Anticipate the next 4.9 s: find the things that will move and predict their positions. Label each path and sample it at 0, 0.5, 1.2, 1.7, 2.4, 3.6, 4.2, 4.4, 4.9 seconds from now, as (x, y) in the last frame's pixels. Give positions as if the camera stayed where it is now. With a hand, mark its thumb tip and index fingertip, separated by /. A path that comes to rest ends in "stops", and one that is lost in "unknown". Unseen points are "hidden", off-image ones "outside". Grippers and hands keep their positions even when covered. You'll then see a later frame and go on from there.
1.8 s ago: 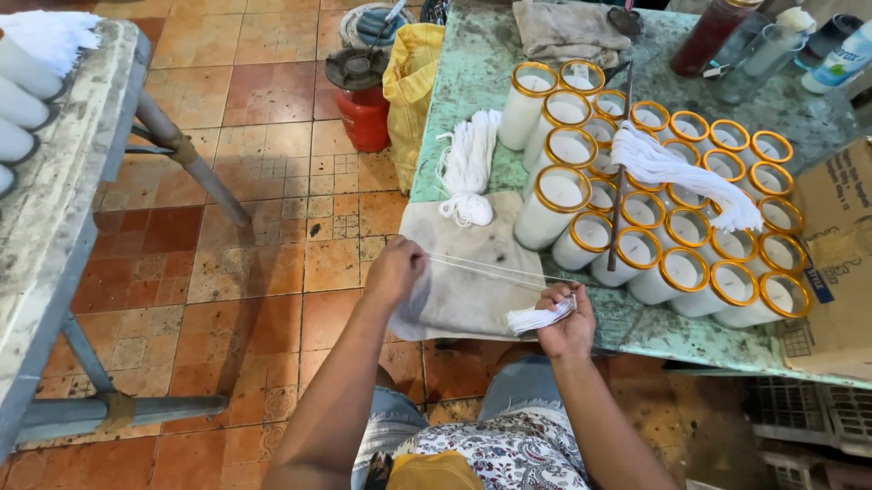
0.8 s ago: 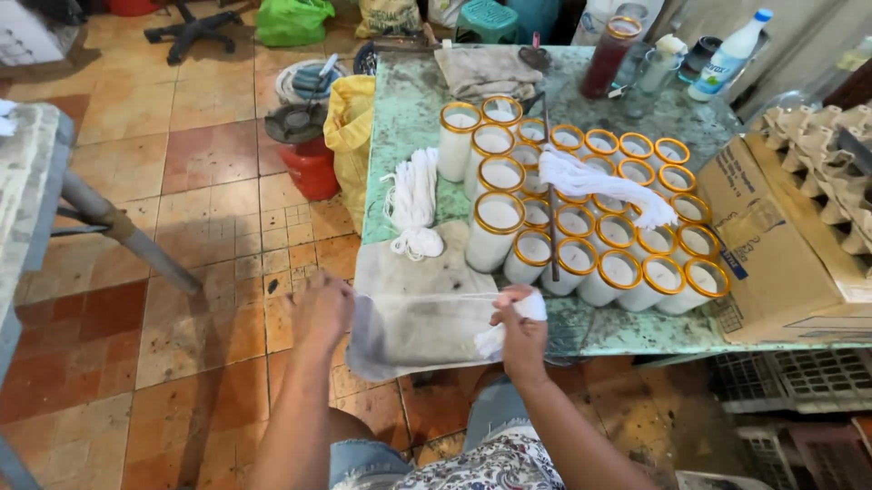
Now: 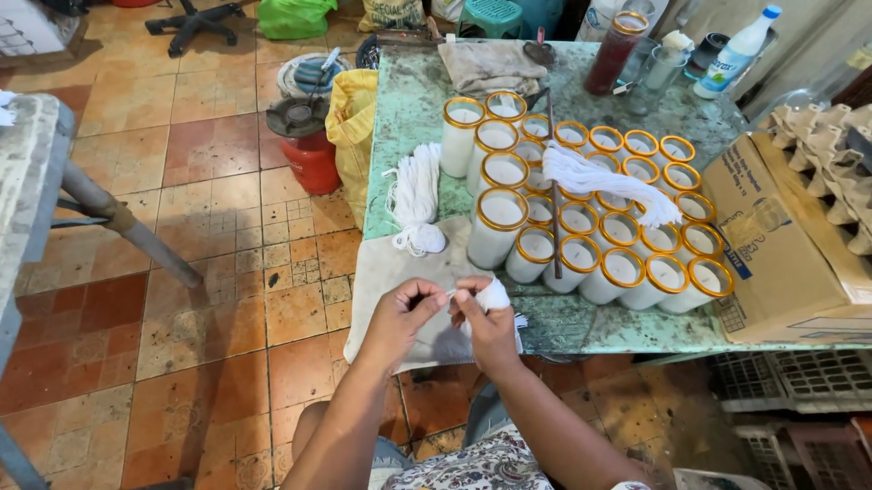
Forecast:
bundle of white wick strings: (493, 298) (458, 331) (484, 313) (475, 322) (497, 256) (461, 279) (486, 324) (486, 340) (488, 342)
left hand: (448, 297)/(448, 295) (438, 288)/(445, 290) (454, 297)/(451, 295) (452, 301)/(452, 295) (401, 269)/(404, 266) (310, 274)/(317, 274) (389, 290)/(392, 286) (352, 284)/(356, 275) (391, 283)/(397, 279)
right hand: (463, 291)/(458, 288) (452, 297)/(447, 300) (465, 294)/(469, 290) (495, 280)/(487, 296) (460, 256)/(473, 223) (426, 273)/(434, 240) (491, 307)/(490, 306) (510, 299)/(504, 297) (517, 298)/(509, 293)

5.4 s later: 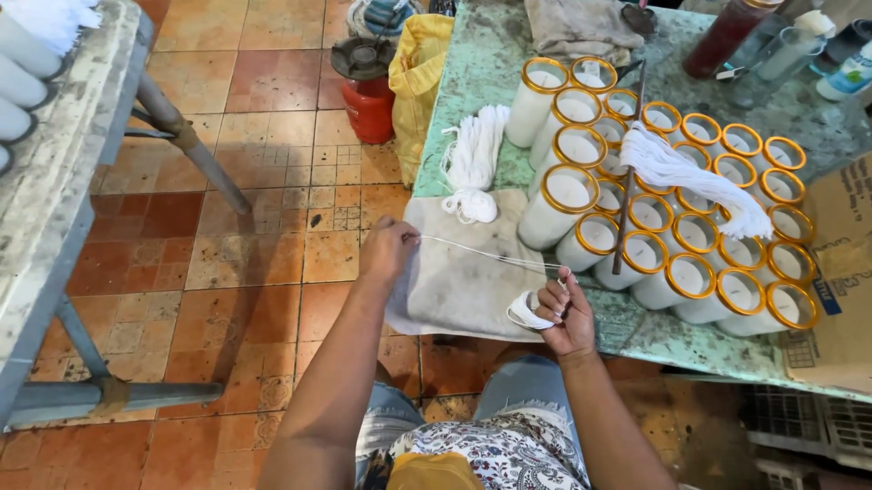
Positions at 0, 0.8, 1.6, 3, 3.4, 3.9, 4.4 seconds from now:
bundle of white wick strings: (529, 312) (529, 313) (538, 303) (511, 291) (517, 291) (507, 298) (527, 291)
left hand: (415, 241)/(417, 237) (425, 240)/(421, 240) (359, 266)/(354, 264) (471, 267)/(470, 265) (482, 275)/(480, 273) (487, 273)/(484, 267) (480, 268)/(482, 265)
right hand: (570, 276)/(562, 266) (563, 277)/(553, 269) (552, 274)/(551, 271) (485, 278)/(482, 276) (490, 272)/(496, 266) (523, 263)/(516, 274) (546, 253)/(537, 228)

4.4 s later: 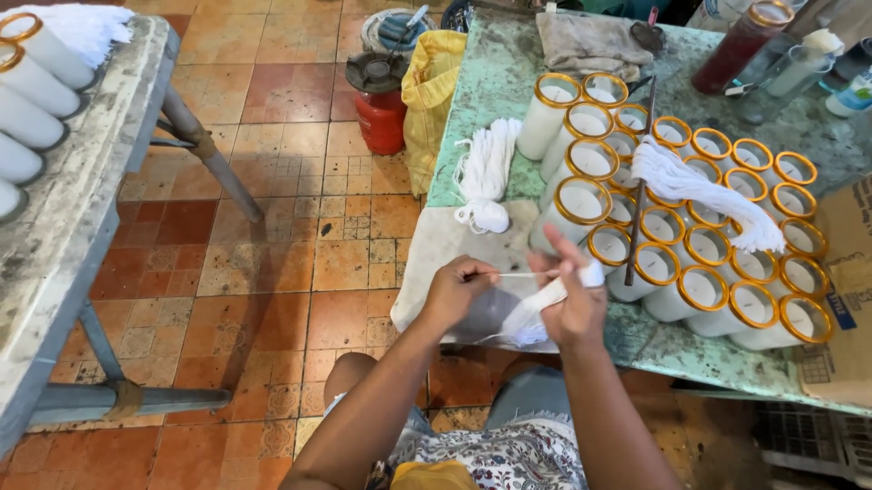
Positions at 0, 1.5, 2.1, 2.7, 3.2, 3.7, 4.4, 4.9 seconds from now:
bundle of white wick strings: (545, 298) (518, 311) (545, 289) (571, 325) stops
left hand: (496, 276)/(498, 273) (372, 226)/(385, 223) (531, 279)/(534, 275) (418, 275)/(424, 271) (433, 259)/(434, 256) (438, 251)/(432, 253) (447, 247)/(443, 249) (441, 256)/(437, 255)
right hand: (564, 261)/(555, 237) (538, 251)/(529, 239) (514, 286)/(517, 281) (589, 282)/(580, 285) (586, 284)/(579, 281) (583, 289)/(578, 289) (594, 282)/(587, 281) (590, 288)/(580, 288)

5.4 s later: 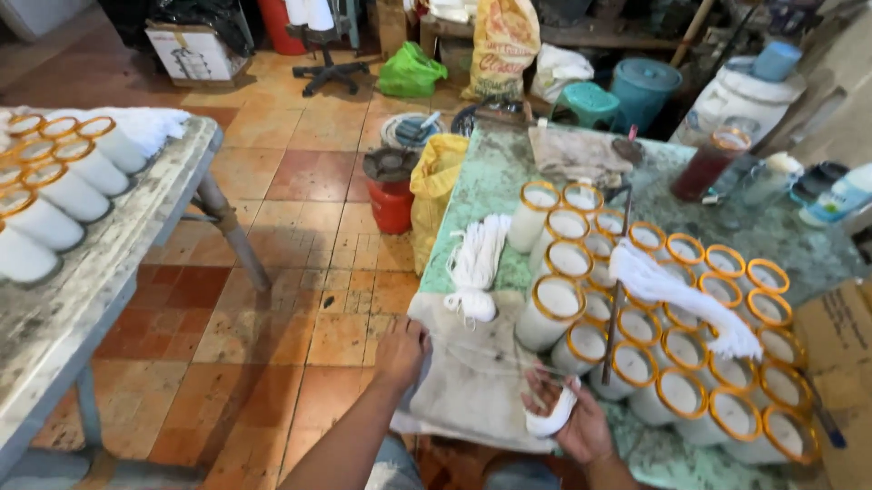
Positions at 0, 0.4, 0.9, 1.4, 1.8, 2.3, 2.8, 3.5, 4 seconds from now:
bundle of white wick strings: (553, 415) (555, 410) (557, 412) (537, 388) (540, 377) (497, 403) (520, 389) (499, 404) (609, 407)
left hand: (426, 336)/(424, 335) (416, 340)/(413, 340) (420, 350)/(412, 347) (456, 338)/(461, 336) (502, 363)/(503, 355) (497, 371)/(501, 366) (497, 367)/(496, 362) (497, 361)/(500, 357) (471, 331)/(471, 329)
right hand: (573, 378)/(546, 369) (576, 377)/(553, 364) (579, 370)/(571, 368) (496, 379)/(506, 375) (505, 360)/(507, 359) (495, 363)/(493, 365) (508, 362)/(503, 360) (502, 384)/(496, 361) (627, 377)/(657, 342)

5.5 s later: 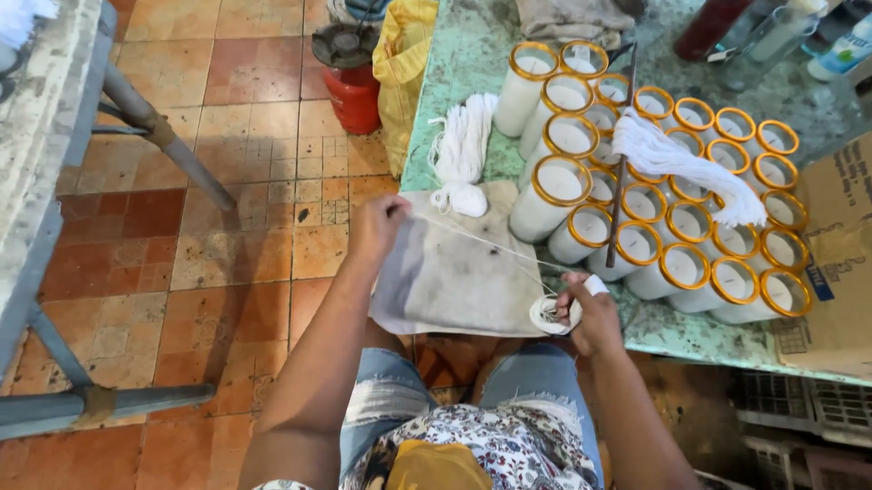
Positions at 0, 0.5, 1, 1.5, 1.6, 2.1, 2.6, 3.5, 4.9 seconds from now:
bundle of white wick strings: (561, 312) (564, 315) (563, 318) (581, 315) (579, 308) (545, 290) (502, 307) (537, 291) (568, 296)
left hand: (406, 210)/(411, 208) (446, 224)/(448, 222) (427, 222)/(430, 223) (419, 230)/(417, 228) (443, 239)/(446, 237) (502, 280)/(501, 275) (505, 275)/(507, 269) (502, 273)/(500, 268) (419, 214)/(421, 211)
right hand: (570, 276)/(564, 275) (572, 279)/(568, 279) (565, 284)/(564, 286) (582, 297)/(583, 310) (551, 298)/(555, 301) (501, 275)/(501, 270) (496, 269)/(491, 273) (510, 271)/(510, 268) (537, 284)/(559, 239)

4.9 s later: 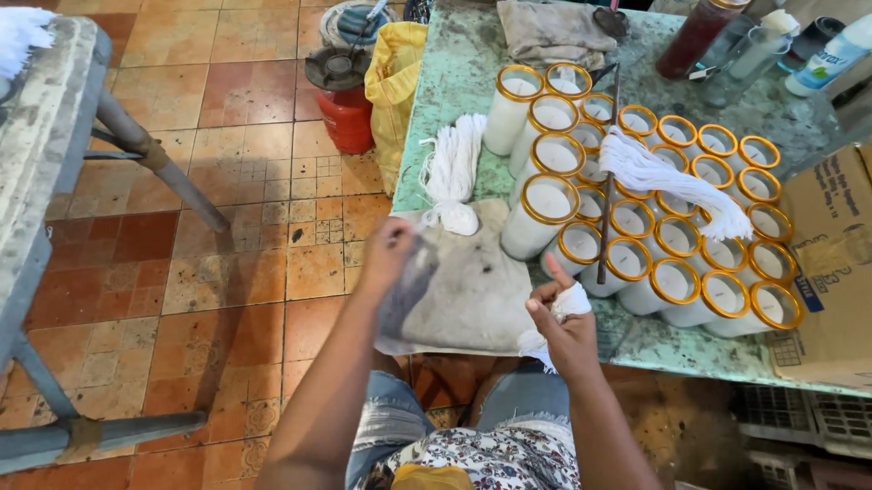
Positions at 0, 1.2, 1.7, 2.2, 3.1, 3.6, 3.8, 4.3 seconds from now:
bundle of white wick strings: (561, 313) (553, 341) (554, 337) (555, 336) (523, 318) (544, 316) (507, 336) (535, 305)
left hand: (412, 234)/(415, 231) (427, 258)/(431, 254) (403, 318)/(406, 317) (432, 270)/(431, 269) (507, 298)/(518, 287) (499, 303)/(499, 299) (510, 315)/(511, 307) (493, 290)/(492, 285)
right hand: (530, 301)/(551, 256) (565, 301)/(562, 297) (578, 293)/(572, 291) (572, 294)/(570, 293) (494, 315)/(500, 315) (512, 302)/(510, 303) (506, 312)/(499, 316) (507, 297)/(507, 298)

